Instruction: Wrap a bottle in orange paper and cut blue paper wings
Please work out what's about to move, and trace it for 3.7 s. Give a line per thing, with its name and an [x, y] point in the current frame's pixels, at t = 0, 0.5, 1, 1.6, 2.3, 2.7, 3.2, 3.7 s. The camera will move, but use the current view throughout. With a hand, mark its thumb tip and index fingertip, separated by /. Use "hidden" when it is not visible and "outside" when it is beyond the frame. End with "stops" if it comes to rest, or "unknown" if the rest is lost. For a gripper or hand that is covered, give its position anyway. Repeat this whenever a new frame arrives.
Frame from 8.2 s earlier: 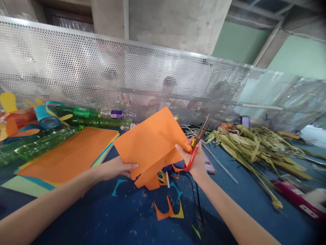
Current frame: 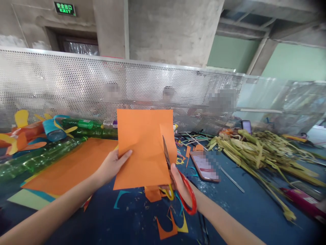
orange paper sheet: [142, 148] [144, 150] [144, 150] [144, 149] [144, 149] [143, 149] [144, 155] [147, 162]
left hand: [133, 152]/[136, 145] [134, 152]/[137, 146] [134, 153]/[138, 146] [133, 153]/[137, 145] [133, 153]/[135, 145] [133, 153]/[135, 145] [135, 153]/[138, 148] [138, 158]/[142, 152]
right hand: [170, 165]/[165, 176] [170, 167]/[167, 181] [173, 167]/[167, 183] [174, 167]/[173, 191] [173, 168]/[175, 188] [171, 167]/[175, 187] [175, 164]/[165, 178] [176, 162]/[164, 176]

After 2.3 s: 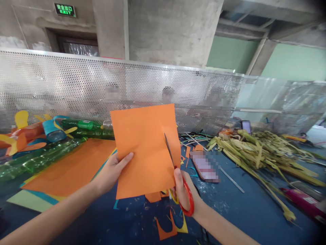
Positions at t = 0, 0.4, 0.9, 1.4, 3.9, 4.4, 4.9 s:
orange paper sheet: [143, 150] [143, 150] [144, 155] [146, 162] [151, 175] [153, 178] [152, 177]
red and yellow scissors: [175, 170] [175, 170] [174, 172] [176, 171] [180, 166] stops
left hand: [132, 153]/[135, 145] [132, 153]/[135, 146] [135, 153]/[138, 149] [137, 158]/[142, 152] [144, 166]/[148, 163] [145, 169]/[150, 165] [145, 169]/[150, 165]
right hand: [172, 168]/[174, 188] [170, 167]/[174, 188] [174, 164]/[165, 178] [175, 162]/[164, 176] [177, 159]/[164, 165] unknown

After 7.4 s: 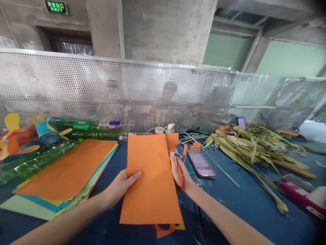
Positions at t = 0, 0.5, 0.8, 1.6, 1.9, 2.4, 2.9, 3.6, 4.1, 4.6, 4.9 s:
orange paper sheet: [149, 177] [142, 168] [133, 162] [139, 160] [149, 183] [149, 192] [148, 189] [147, 195] [142, 199] [144, 193] [146, 195]
red and yellow scissors: [174, 158] [172, 155] [178, 159] [168, 163] stops
clear bottle with red and white label: hidden hidden hidden hidden [136, 138] [136, 138] [137, 137] [113, 169] [111, 173] [114, 172] [111, 174]
orange paper offcut strip: [173, 141] [168, 157] [169, 159] [161, 147] stops
left hand: [142, 172]/[146, 168] [136, 165]/[138, 163] [128, 158]/[129, 154] [131, 160]/[133, 156] [137, 169]/[142, 168] [130, 144]/[134, 134] [133, 145]/[131, 135] [125, 148]/[135, 166] [132, 165]/[136, 166] [131, 166]/[137, 161] [131, 169]/[137, 164]

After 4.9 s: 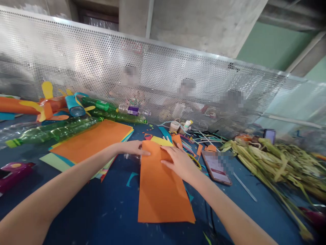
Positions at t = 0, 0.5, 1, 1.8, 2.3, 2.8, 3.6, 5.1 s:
orange paper sheet: [161, 182] [162, 183] [161, 183] [166, 162] [204, 153] [175, 150] [160, 155] [191, 154]
clear bottle with red and white label: [134, 155] [135, 154] [136, 153] [164, 137] [170, 146] [163, 144] [163, 140] [178, 151]
left hand: [150, 156]/[154, 152] [149, 152]/[150, 145] [150, 154]/[152, 144] [149, 124]/[164, 133] [159, 143]/[167, 137] [162, 140]/[167, 135] [163, 151]/[162, 132] [165, 149]/[174, 142]
right hand: [164, 160]/[160, 149] [163, 161]/[161, 149] [162, 167]/[161, 149] [175, 146]/[163, 150] [171, 149]/[159, 152] unknown

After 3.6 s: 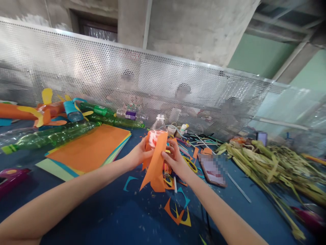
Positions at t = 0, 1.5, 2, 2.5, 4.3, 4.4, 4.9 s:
orange paper sheet: [156, 158] [184, 156] [163, 159] [160, 156] [160, 155] [160, 155] [162, 157]
clear bottle with red and white label: [158, 143] [170, 152] [163, 150] [162, 147] [160, 147] [160, 147] [165, 150]
left hand: [159, 154]/[157, 136] [160, 152]/[168, 145] [160, 152]/[164, 144] [161, 151]/[162, 138] [160, 157]/[159, 137] [160, 156]/[159, 137] [166, 160]/[164, 141]

